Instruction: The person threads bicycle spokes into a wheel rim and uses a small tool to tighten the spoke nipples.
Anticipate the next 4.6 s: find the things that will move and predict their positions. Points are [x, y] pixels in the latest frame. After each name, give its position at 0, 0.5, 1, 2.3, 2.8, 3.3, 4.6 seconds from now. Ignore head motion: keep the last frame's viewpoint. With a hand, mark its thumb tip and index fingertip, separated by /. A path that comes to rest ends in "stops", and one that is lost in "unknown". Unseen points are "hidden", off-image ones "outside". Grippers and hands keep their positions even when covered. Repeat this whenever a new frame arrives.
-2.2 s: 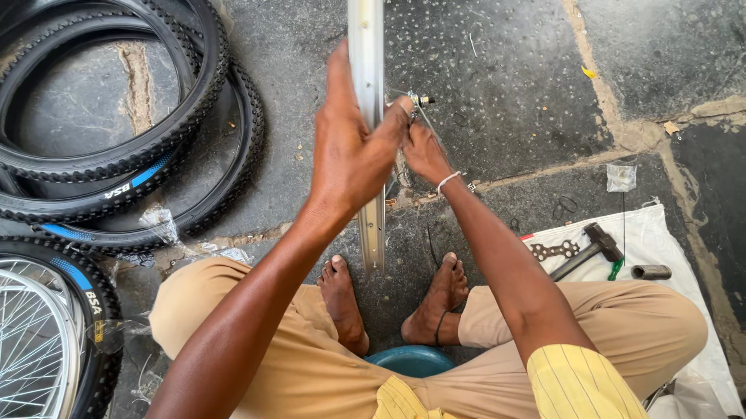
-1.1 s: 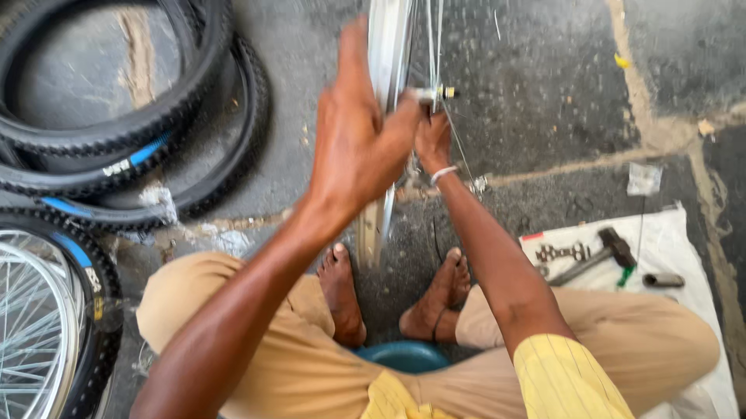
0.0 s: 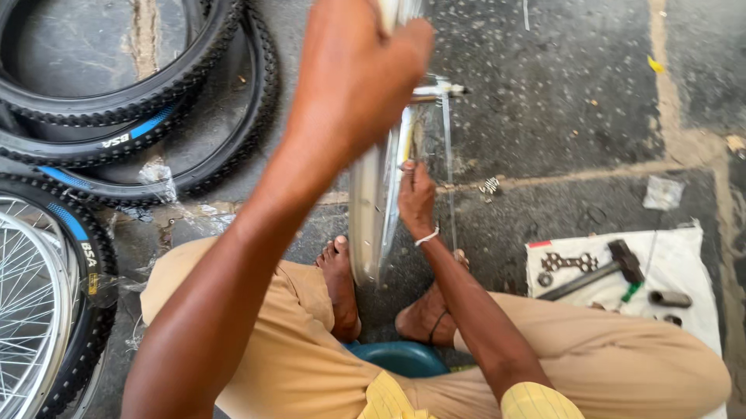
silver spoked bicycle wheel without tire: [394, 99] [417, 82] [416, 83] hidden [411, 112] [397, 119] [409, 143]
left hand: [412, 24]/[395, 36] outside/[434, 2] outside unknown
right hand: [409, 163]/[404, 171] [413, 156]/[404, 166] [421, 159]/[415, 169] [414, 172]/[410, 172] [433, 161]/[415, 172] [432, 160]/[417, 170] [402, 170]/[405, 162]

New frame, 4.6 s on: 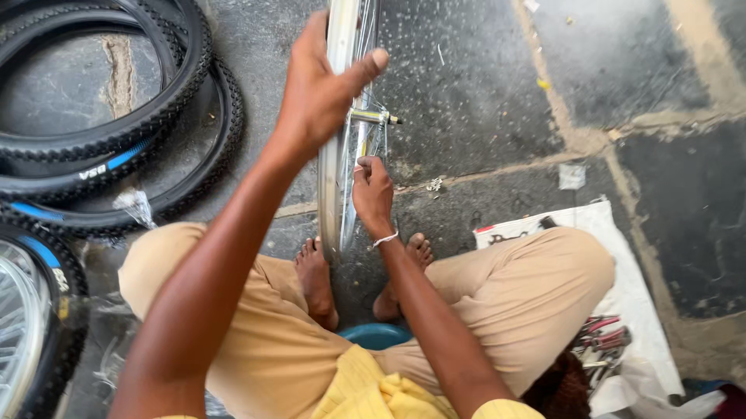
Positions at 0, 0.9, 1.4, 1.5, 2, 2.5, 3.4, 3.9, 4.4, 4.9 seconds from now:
silver spoked bicycle wheel without tire: [350, 114] [360, 87] [350, 100] [350, 94] [358, 104] [360, 95] [348, 80] [350, 87] [349, 82] [349, 89]
left hand: [381, 62]/[355, 32] [400, 73]/[370, 45] [379, 65]/[350, 42] [374, 54]/[342, 28] [384, 53]/[361, 40] [385, 65]/[371, 24] [348, 62]/outside [372, 64]/[348, 23] [376, 74]/[351, 33] [381, 75]/[355, 35]
right hand: [359, 171]/[361, 165] [398, 104]/[395, 110] [367, 161]/[375, 162] [366, 147]/[372, 150] [388, 162]/[380, 176] [364, 185]/[363, 179] [397, 146]/[391, 149] [392, 158]/[394, 161] [387, 137]/[385, 146] [386, 137]/[382, 142]

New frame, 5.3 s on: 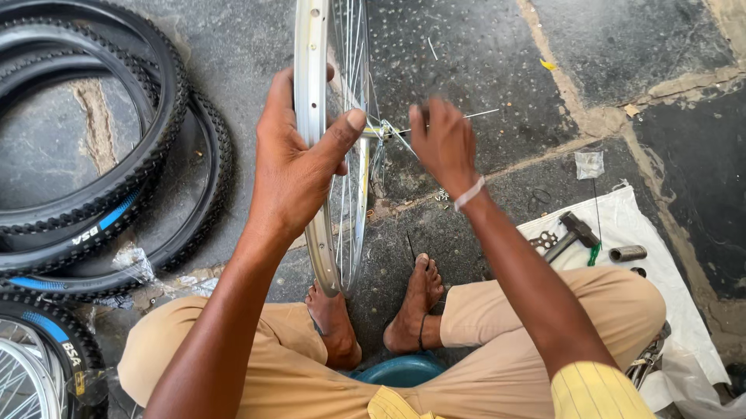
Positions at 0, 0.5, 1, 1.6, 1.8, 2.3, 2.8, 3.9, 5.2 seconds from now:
silver spoked bicycle wheel without tire: [336, 128] [336, 135] [329, 138] [330, 141] [328, 145] [326, 144] [346, 137] stops
left hand: [362, 116]/[327, 68] [361, 113]/[326, 68] [350, 116]/[316, 67] [354, 129]/[322, 80] [354, 128]/[321, 81] [355, 127]/[319, 78] [375, 141]/[330, 90] [358, 120]/[318, 83] [376, 158]/[328, 83]
right hand: [413, 108]/[425, 115] [405, 168]/[420, 174] [443, 132]/[435, 131] [453, 153]/[448, 160] [453, 154]/[448, 160] [402, 197]/[388, 191] [367, 164]/[402, 133] [362, 169]/[368, 174] [368, 123]/[360, 126]

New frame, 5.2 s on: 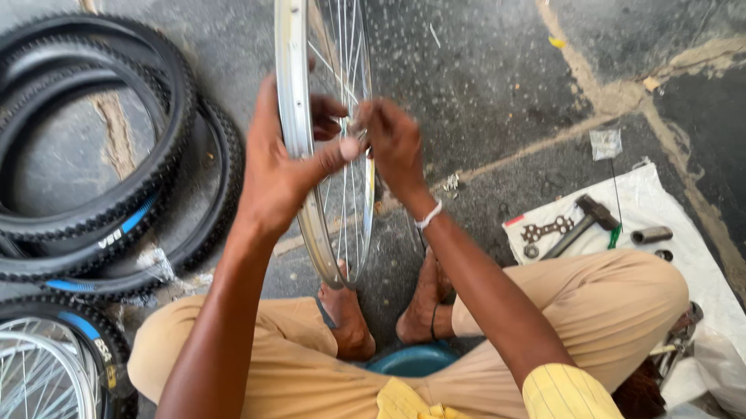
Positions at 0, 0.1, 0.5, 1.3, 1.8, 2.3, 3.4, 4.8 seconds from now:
silver spoked bicycle wheel without tire: [326, 122] [329, 117] [331, 117] [319, 120] [331, 142] [310, 146] [335, 150] [333, 111]
left hand: [362, 140]/[312, 67] [357, 139]/[319, 79] [360, 139]/[327, 105] [363, 162]/[333, 131] [383, 166]/[351, 126] [379, 169]/[345, 130] [264, 138]/[268, 113] [359, 144]/[308, 121]
right hand: [364, 107]/[357, 111] [356, 130]/[351, 130] [400, 111]/[395, 112] [462, 194]/[468, 194] [362, 109]/[353, 77] [331, 133]/[304, 89] [302, 122]/[284, 159] [457, 208]/[455, 199]

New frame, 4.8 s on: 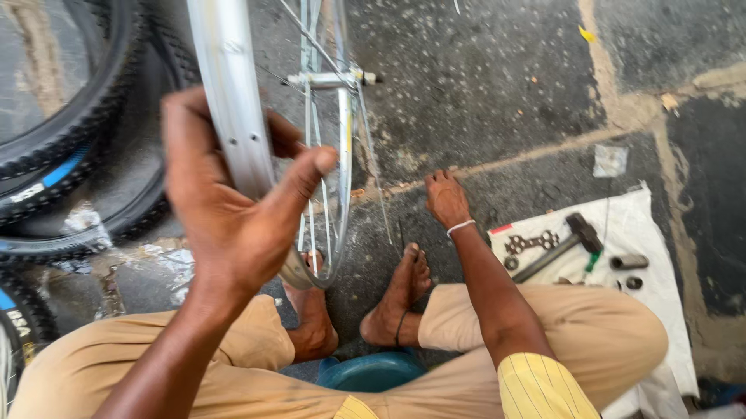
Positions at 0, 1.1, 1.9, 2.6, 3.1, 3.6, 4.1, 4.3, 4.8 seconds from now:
silver spoked bicycle wheel without tire: [291, 93] [287, 137] [295, 144] [265, 140] [261, 142] [268, 156] [292, 159] [301, 155] [279, 149]
left hand: [325, 144]/[255, 102] [377, 193]/[341, 153] [327, 212]/[297, 170] [351, 209]/[314, 157] [349, 206]/[317, 153] [251, 164]/[253, 134] [218, 190]/[230, 132] [225, 190]/[230, 136] [187, 171]/[191, 114]
right hand: [433, 196]/[431, 186] [318, 178]/[286, 128] [390, 149]/[390, 125] [293, 176]/[262, 117] [293, 182]/[263, 125] [292, 153]/[277, 145] [270, 170]/[236, 165] [271, 197]/[249, 169] [417, 170]/[410, 185]

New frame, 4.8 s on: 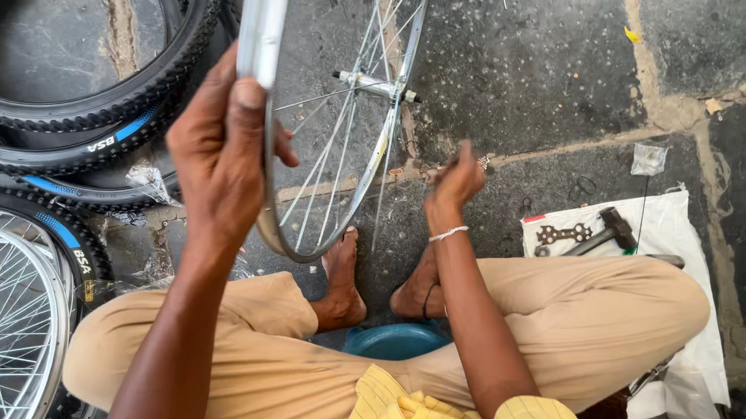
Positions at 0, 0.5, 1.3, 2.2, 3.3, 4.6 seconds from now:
silver spoked bicycle wheel without tire: [338, 87] [352, 84] [331, 82] [362, 76] [371, 53] [387, 84]
left hand: [252, 96]/[259, 44] [304, 91]/[303, 37] [251, 84]/[256, 43] [249, 103]/[268, 66] [391, 132]/[350, 67] [399, 152]/[371, 102]
right hand: [464, 144]/[454, 159] [369, 185]/[357, 199] [429, 191]/[421, 194] [292, 126]/[275, 106] [410, 121]/[390, 113] [497, 84]/[502, 74]

